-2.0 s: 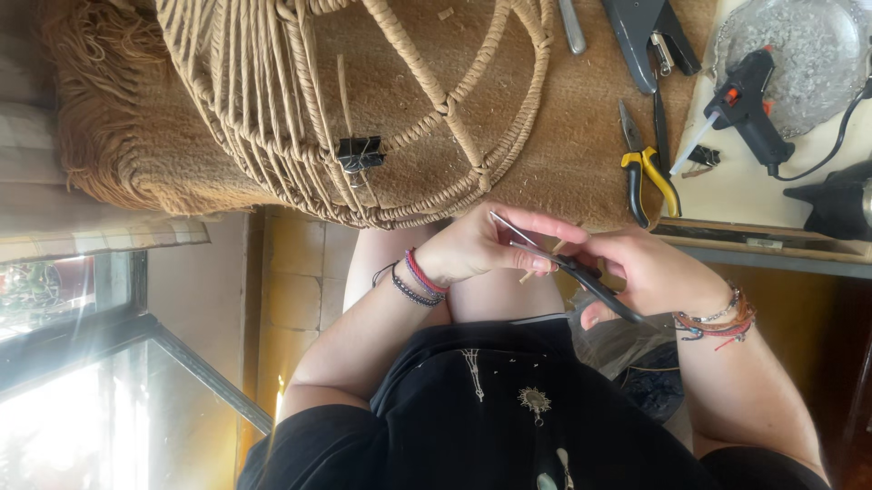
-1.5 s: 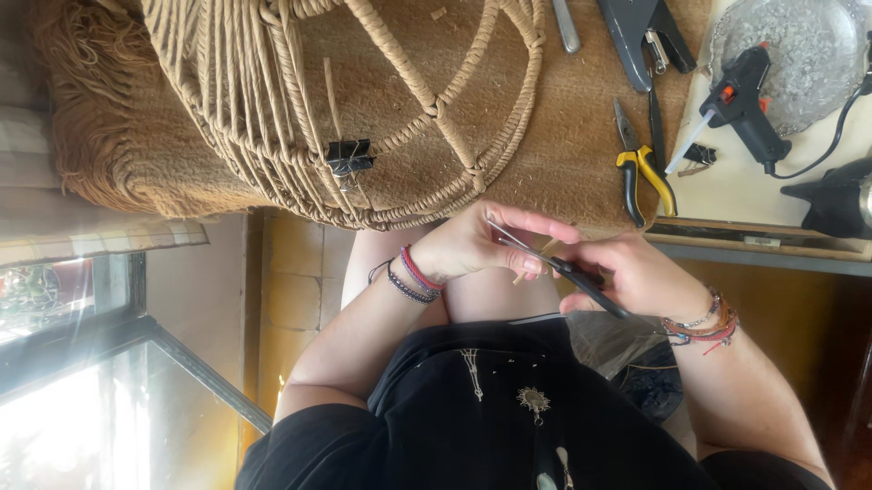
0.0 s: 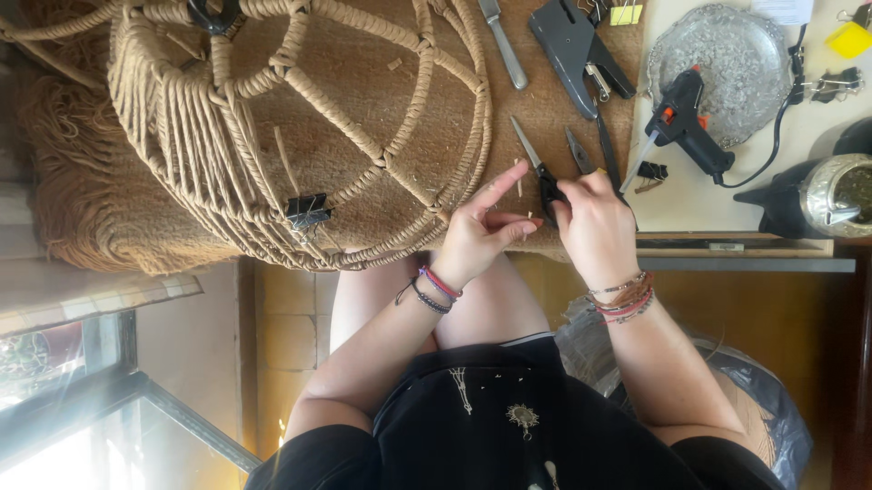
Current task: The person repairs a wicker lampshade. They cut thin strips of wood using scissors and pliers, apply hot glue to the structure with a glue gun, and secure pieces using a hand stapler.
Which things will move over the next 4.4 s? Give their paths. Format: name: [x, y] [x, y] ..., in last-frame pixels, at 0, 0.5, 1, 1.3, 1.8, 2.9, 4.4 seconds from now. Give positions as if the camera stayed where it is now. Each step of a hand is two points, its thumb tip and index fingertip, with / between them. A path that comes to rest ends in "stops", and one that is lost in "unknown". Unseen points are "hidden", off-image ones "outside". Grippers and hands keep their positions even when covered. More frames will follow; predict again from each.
short piece of tan paper cord: [519, 182] [539, 195] [539, 197] [547, 209] [544, 223] [561, 257] [560, 245]
short piece of tan paper cord: [529, 218] [554, 230] [576, 164] [577, 150] [579, 129] hidden hidden
left hand: [534, 227]/[523, 167] [553, 238]/[547, 181] [539, 208]/[539, 192] [540, 219]/[538, 200] [530, 228]/[534, 216] [554, 237]/[560, 267] [553, 235]/[550, 239]
right hand: [556, 206]/[561, 188] [565, 229]/[559, 220] [593, 156]/[593, 151] [559, 211]/[558, 196] [592, 140]/[591, 127] [583, 254]/[579, 256] [578, 249]/[568, 249]

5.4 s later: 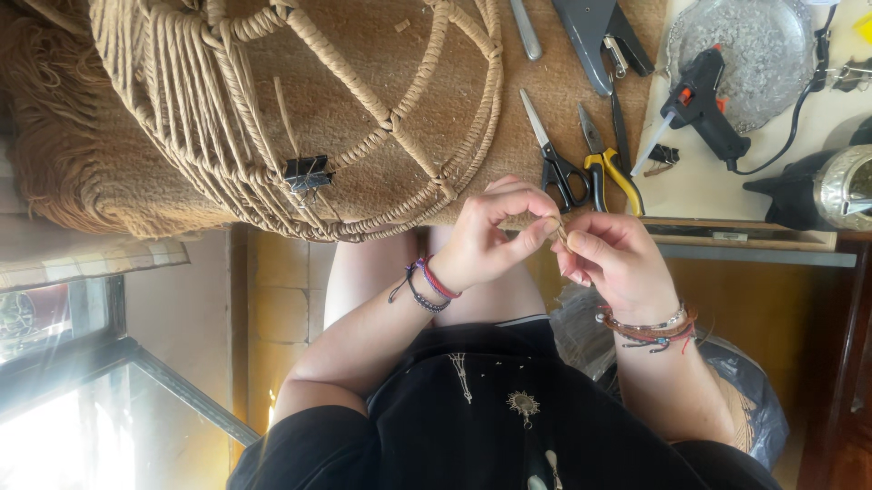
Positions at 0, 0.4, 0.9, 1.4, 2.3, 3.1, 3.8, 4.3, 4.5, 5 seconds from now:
short piece of tan paper cord: [561, 231] [561, 229] [559, 227] [555, 224] [555, 214] [551, 223] [544, 223] [544, 233] [516, 230] [522, 222]
left hand: [553, 220]/[557, 227] [550, 219]/[561, 222] [556, 217]/[562, 218] [553, 219]/[554, 222] [549, 207]/[543, 207] [540, 225]/[543, 225] [548, 230]/[543, 239] [528, 228]/[519, 250] [491, 236]/[488, 252] [538, 235]/[534, 229]
right hand: [567, 234]/[565, 253] [572, 232]/[560, 246] [569, 224]/[559, 240] [562, 221]/[552, 240] [564, 214]/[562, 216] [572, 219]/[565, 229] [565, 206]/[562, 222] [560, 202]/[564, 227] [639, 172]/[627, 196] [525, 199]/[542, 219]

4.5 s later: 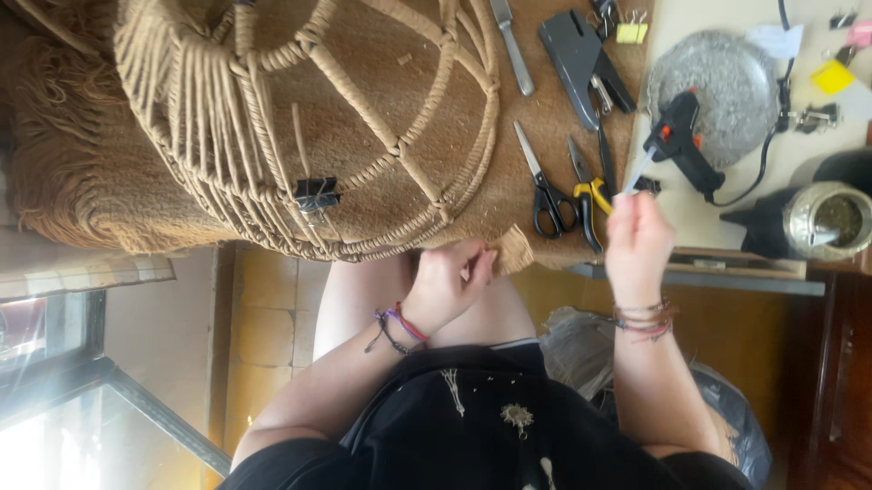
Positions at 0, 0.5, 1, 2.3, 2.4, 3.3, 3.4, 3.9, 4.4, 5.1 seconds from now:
black-handled scissors: [541, 181] [541, 181] [541, 181] [541, 181] [541, 181] [548, 191] [561, 194] [579, 253] [580, 248] [584, 245]
short piece of tan paper cord: [512, 250] [518, 243] [539, 243] [541, 263] [546, 253] [524, 203] [528, 195] [569, 207] [567, 206] [571, 222]
left hand: [488, 256]/[484, 271] [533, 255]/[529, 249] [504, 231]/[516, 273] [542, 247]/[516, 269] [531, 241]/[511, 268] [528, 215]/[535, 191] [527, 208]/[533, 175] [568, 218]/[573, 176] [566, 218]/[574, 177] [573, 236]/[585, 197]
right hand: [627, 197]/[616, 219] [521, 221]/[536, 240] [550, 209]/[555, 232] [527, 225]/[535, 233] [538, 215]/[547, 227] [551, 227]/[565, 203] [562, 230]/[574, 199] [553, 289]/[555, 249] [551, 282]/[559, 259] [553, 277]/[562, 271]

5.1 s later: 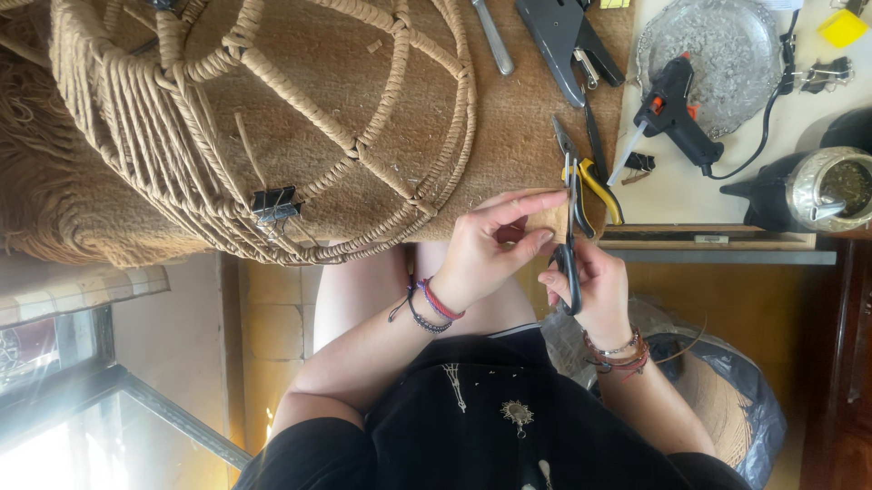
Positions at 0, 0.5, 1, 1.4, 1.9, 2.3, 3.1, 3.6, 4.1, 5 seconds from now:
black-handled scissors: [568, 238] [566, 229] [607, 197] [611, 222] [556, 240] [554, 235] [566, 224] [602, 256] [596, 261] [590, 263]
short piece of tan paper cord: [549, 218] [529, 218] [540, 221] [548, 195] [552, 188] [549, 187] [554, 201] [538, 212] [560, 241] [558, 228]
left hand: [553, 232]/[561, 191] [533, 232]/[538, 175] [488, 203]/[488, 193] [537, 217]/[535, 186] [543, 213]/[542, 178] [541, 212]/[540, 177] [540, 222]/[545, 189] [519, 236]/[533, 200] [535, 261]/[560, 234] [530, 252]/[558, 223]
right hand: [537, 273]/[548, 266] [534, 261]/[541, 246] [552, 221]/[569, 211] [547, 234]/[564, 227] [526, 266]/[534, 245] [523, 261]/[532, 251] [532, 246]/[540, 250] [599, 293]/[588, 274] [604, 312]/[599, 279] [600, 313]/[601, 279]

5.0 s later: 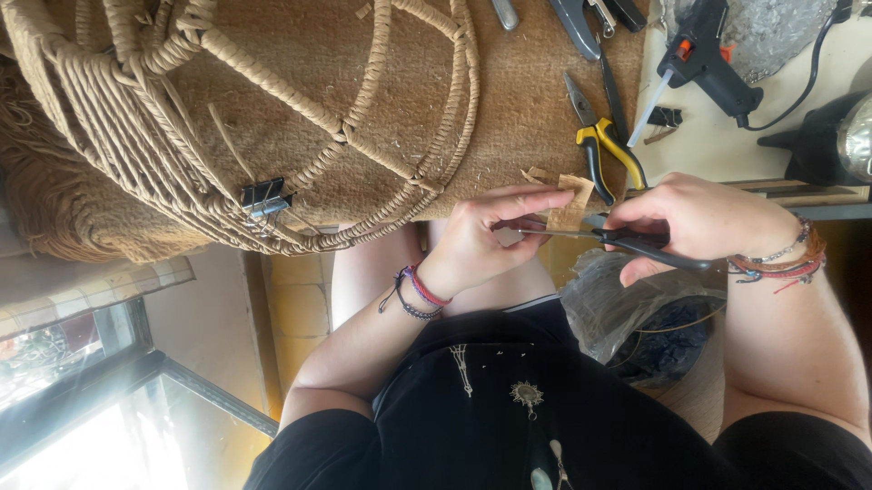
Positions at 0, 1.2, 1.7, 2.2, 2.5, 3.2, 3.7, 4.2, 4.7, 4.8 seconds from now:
black-handled scissors: [608, 237] [627, 214] [616, 215] [612, 215] [611, 213] [637, 167] [653, 160] [628, 187] stops
short piece of tan paper cord: [570, 203] [564, 195] [568, 202] [566, 202] [565, 202] [551, 118] [561, 121] [574, 174] stops
left hand: [541, 230]/[569, 198] [543, 220]/[561, 188] [547, 224]/[564, 194] [545, 225]/[562, 195] [543, 225]/[561, 196] [537, 156]/[553, 117] [550, 135]/[554, 120] [563, 185]/[539, 90] [564, 186]/[544, 92] [565, 188]/[546, 93]
right hand: [620, 289]/[621, 252] [643, 268]/[644, 240] [630, 269]/[643, 234] [626, 265]/[641, 233] [625, 262]/[642, 233] [641, 211]/[666, 199] [663, 223]/[658, 189] [642, 241]/[632, 198] stops

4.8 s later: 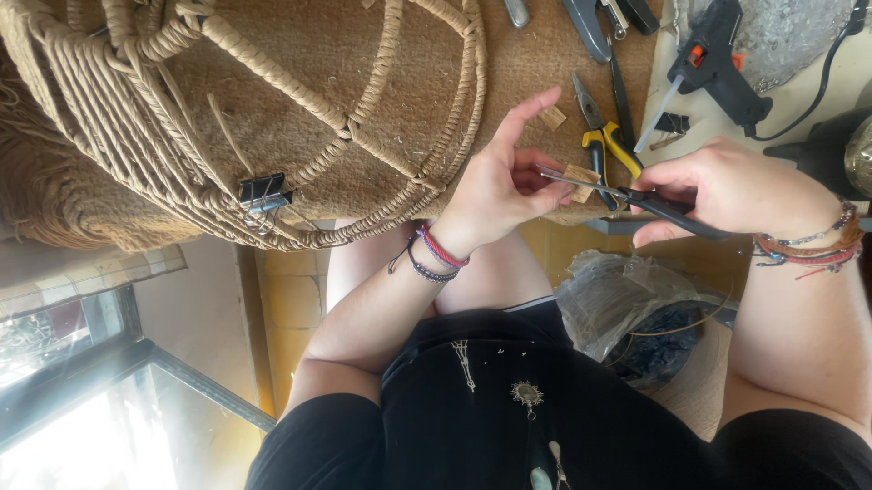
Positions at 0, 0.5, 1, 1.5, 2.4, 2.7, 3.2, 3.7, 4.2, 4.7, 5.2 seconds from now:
black-handled scissors: [631, 196] [628, 194] [642, 118] [616, 29] [554, 55] stops
long tan paper cord: [677, 329] [677, 329] [677, 329] [677, 329] [677, 329] [677, 329] [717, 325] [739, 404] [734, 368] [727, 379] outside
left hand: [570, 194]/[555, 96] [569, 192]/[566, 105] [535, 93]/[534, 36] [562, 75]/[554, 79] [629, 285]/[635, 282] [670, 335]/[683, 328] [687, 380]/[696, 377] [616, 296]/[609, 301] [633, 295]/[609, 294] [651, 354]/[673, 329] [685, 409]/[715, 390]
right hand: [639, 249]/[638, 207] [634, 242]/[648, 215] [621, 165]/[646, 160] [626, 70]/[639, 27] [666, 335]/[681, 309] [673, 364]/[694, 356] [724, 342]/[710, 344] outside [839, 455]/[836, 459] [794, 433]/[791, 436] [743, 422]/[743, 428]

